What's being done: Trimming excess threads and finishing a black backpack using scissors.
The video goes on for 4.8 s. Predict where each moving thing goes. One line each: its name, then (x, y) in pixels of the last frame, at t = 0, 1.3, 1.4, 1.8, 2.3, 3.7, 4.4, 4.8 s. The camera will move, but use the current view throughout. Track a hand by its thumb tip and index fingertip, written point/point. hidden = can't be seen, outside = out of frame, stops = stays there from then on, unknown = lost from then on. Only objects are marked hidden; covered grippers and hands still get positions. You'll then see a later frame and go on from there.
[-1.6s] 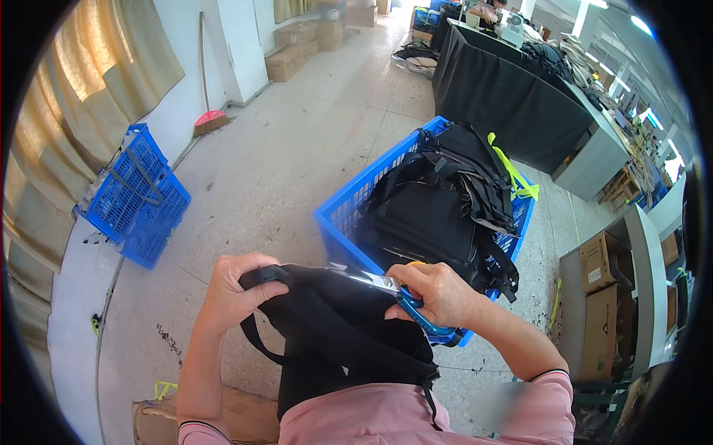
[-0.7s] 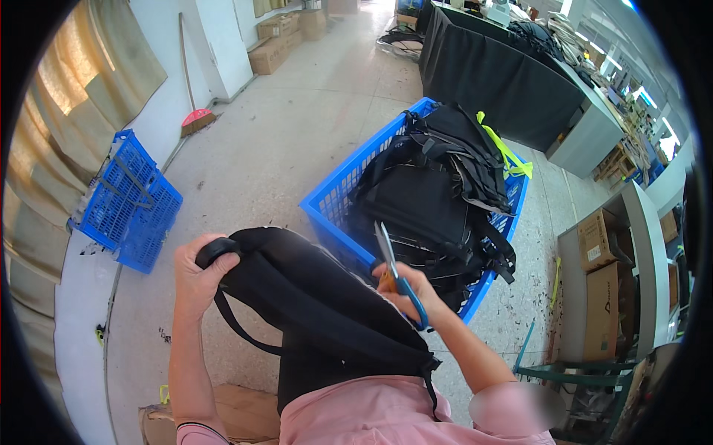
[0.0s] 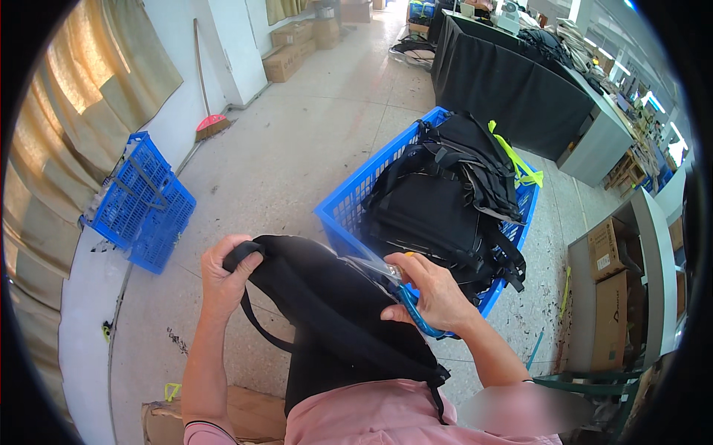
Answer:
scissors with blue and yellow handles: (399, 283) (400, 300) (400, 297) (441, 288) (610, 296) (392, 309) (415, 334) (412, 328)
black backpack: (332, 311) (330, 307) (330, 309) (332, 316) (324, 321) (300, 313) (312, 316) (313, 313)
right hand: (380, 319)/(391, 263) (384, 324)/(396, 284) (383, 322)/(395, 284) (425, 302)/(433, 282) (603, 291)/(594, 287) (383, 339)/(387, 294) (404, 359)/(416, 323) (400, 351)/(412, 317)

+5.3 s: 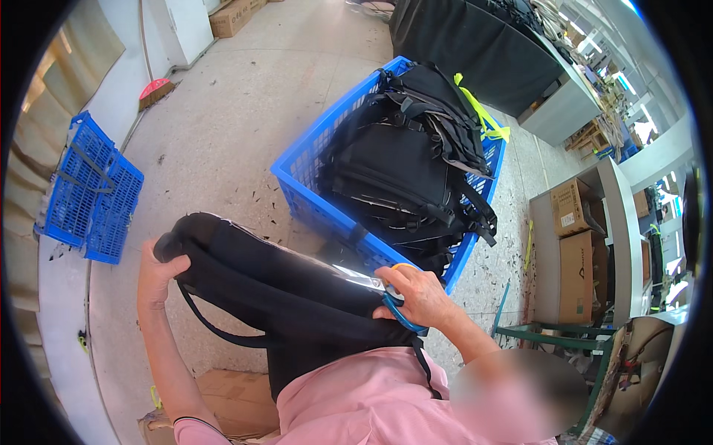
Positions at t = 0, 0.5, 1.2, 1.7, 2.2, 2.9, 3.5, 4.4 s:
scissors with blue and yellow handles: (383, 287) (378, 286) (380, 272) (372, 254) (414, 226) (441, 184) (497, 251) (405, 307)
black backpack: (390, 167) (390, 167) (390, 167) (390, 167) (390, 167) (381, 174) (385, 234) (319, 296)
right hand: (375, 314)/(381, 276) (368, 312)/(372, 276) (369, 294)/(380, 263) (358, 267)/(369, 254) (397, 235)/(405, 226) (423, 185)/(431, 181) (466, 303)/(455, 233) (391, 347)/(366, 311)

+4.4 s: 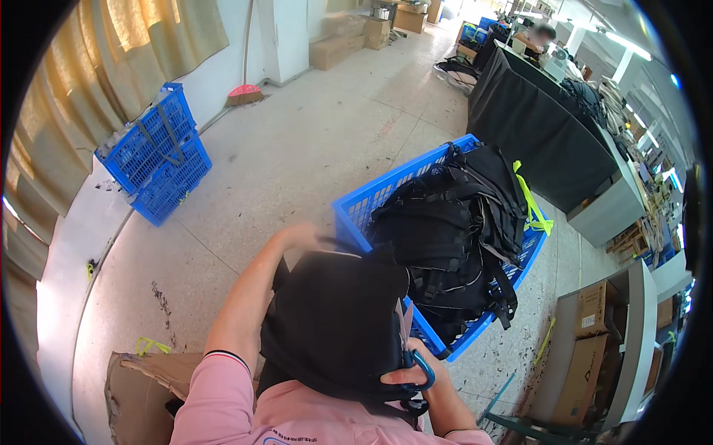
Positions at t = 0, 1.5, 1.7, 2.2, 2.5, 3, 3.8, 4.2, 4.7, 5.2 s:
scissors with blue and yellow handles: (408, 350) (498, 313) (449, 297) (423, 304) (420, 314) (410, 318) (408, 315) (411, 310) (417, 311) (411, 304)
black backpack: (338, 320) (347, 319) (344, 332) (338, 337) (336, 342) (334, 346) (337, 346) (343, 346) (345, 346) (343, 334)
left hand: (325, 248)/(324, 227) (272, 279)/(271, 260) (273, 289)/(264, 271) (277, 299)/(266, 281) (276, 306)/(266, 289) (281, 311)/(270, 294) (293, 312)/(287, 292) (312, 312)/(299, 290) (312, 312)/(298, 293) (286, 306)/(284, 277)
right hand: (383, 380)/(373, 344) (467, 340)/(475, 302) (432, 343)/(447, 267) (413, 347)/(425, 299) (411, 353)/(425, 311) (398, 359)/(417, 318) (399, 355)/(418, 319) (399, 353)/(402, 302) (409, 351)/(422, 315) (401, 328)/(403, 296)

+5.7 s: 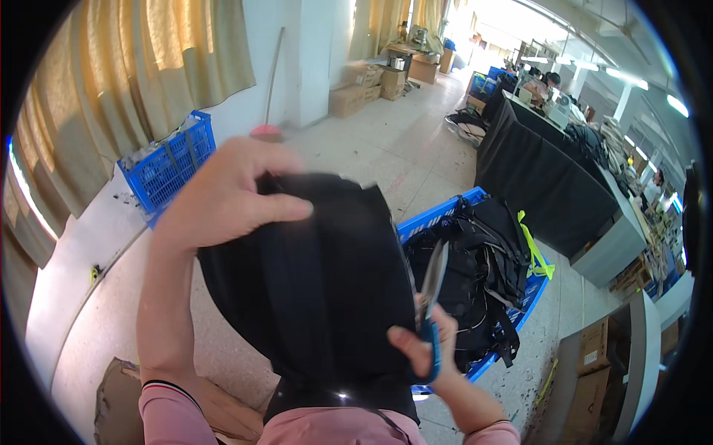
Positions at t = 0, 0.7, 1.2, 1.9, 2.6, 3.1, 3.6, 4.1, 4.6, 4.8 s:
scissors with blue and yellow handles: (428, 311) (407, 334) (401, 336) (407, 329) (422, 325) (414, 311) (444, 295) (474, 326) (433, 359) (427, 354)
black backpack: (317, 284) (350, 325) (343, 324) (338, 330) (337, 338) (335, 337) (344, 340) (356, 281) (336, 356) (337, 357)
left hand: (304, 214)/(299, 197) (355, 268)/(358, 263) (351, 268)/(355, 261) (348, 275)/(354, 265) (351, 286)/(354, 276) (366, 287)/(363, 272) (391, 294)/(396, 261) (295, 267)/(300, 247) (323, 329)/(338, 316) (323, 332)/(339, 319)
right hand: (388, 330)/(399, 306) (380, 351)/(408, 318) (377, 348)/(401, 323) (384, 343)/(405, 312) (406, 353)/(420, 321) (394, 336)/(406, 302) (406, 316)/(411, 285) (437, 330)/(450, 306) (411, 386)/(432, 347) (412, 381)/(430, 343)

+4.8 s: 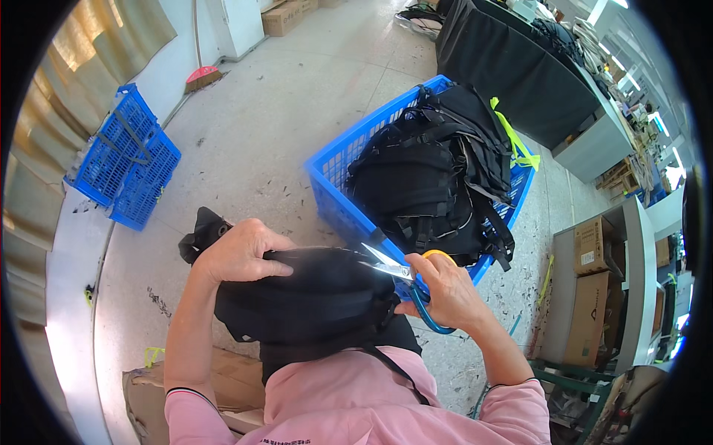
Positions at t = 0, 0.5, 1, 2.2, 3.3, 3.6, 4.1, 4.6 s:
scissors with blue and yellow handles: (409, 276) (402, 279) (400, 278) (399, 280) (371, 251) (376, 248) (385, 251) (310, 244)
black backpack: (306, 300) (303, 303) (302, 310) (301, 316) (300, 317) (288, 307) stops
left hand: (283, 276)/(297, 256) (281, 274)/(296, 257) (280, 284)/(295, 265) (290, 297)/(302, 277) (308, 294)/(305, 273) (224, 276)/(211, 256) (200, 270)/(198, 256) (209, 269)/(207, 252)
right hand: (398, 310)/(410, 262) (391, 305)/(403, 275) (392, 308)/(403, 272) (396, 310)/(401, 273) (364, 285)/(355, 248) (367, 284)/(354, 256) (372, 290)/(362, 257) (324, 263)/(295, 210)

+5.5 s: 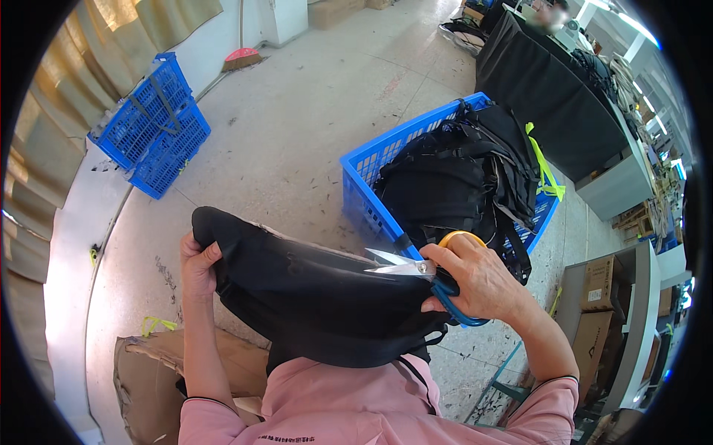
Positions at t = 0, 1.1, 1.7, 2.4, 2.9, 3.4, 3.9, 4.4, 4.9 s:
scissors with blue and yellow handles: (430, 270) (398, 276) (382, 279) (371, 275) (355, 273) (340, 275) (327, 281) (323, 281) (302, 281)
black backpack: (320, 298) (307, 305) (306, 309) (301, 309) (298, 311) (298, 313) (298, 321) stops
left hand: (218, 249)/(218, 229) (214, 265)/(209, 247) (212, 270)/(206, 252) (219, 274)/(215, 256) (223, 277)/(217, 260) (227, 281)/(223, 268) (232, 286)/(233, 274) (239, 290)/(243, 272) (262, 297)/(259, 278)
right hand: (423, 310)/(428, 254) (396, 311)/(402, 273) (384, 313)/(391, 274) (375, 306)/(376, 270) (357, 306)/(359, 266) (341, 311)/(345, 270) (327, 315)/(335, 277) (323, 315)/(333, 278) (301, 320)/(309, 280)

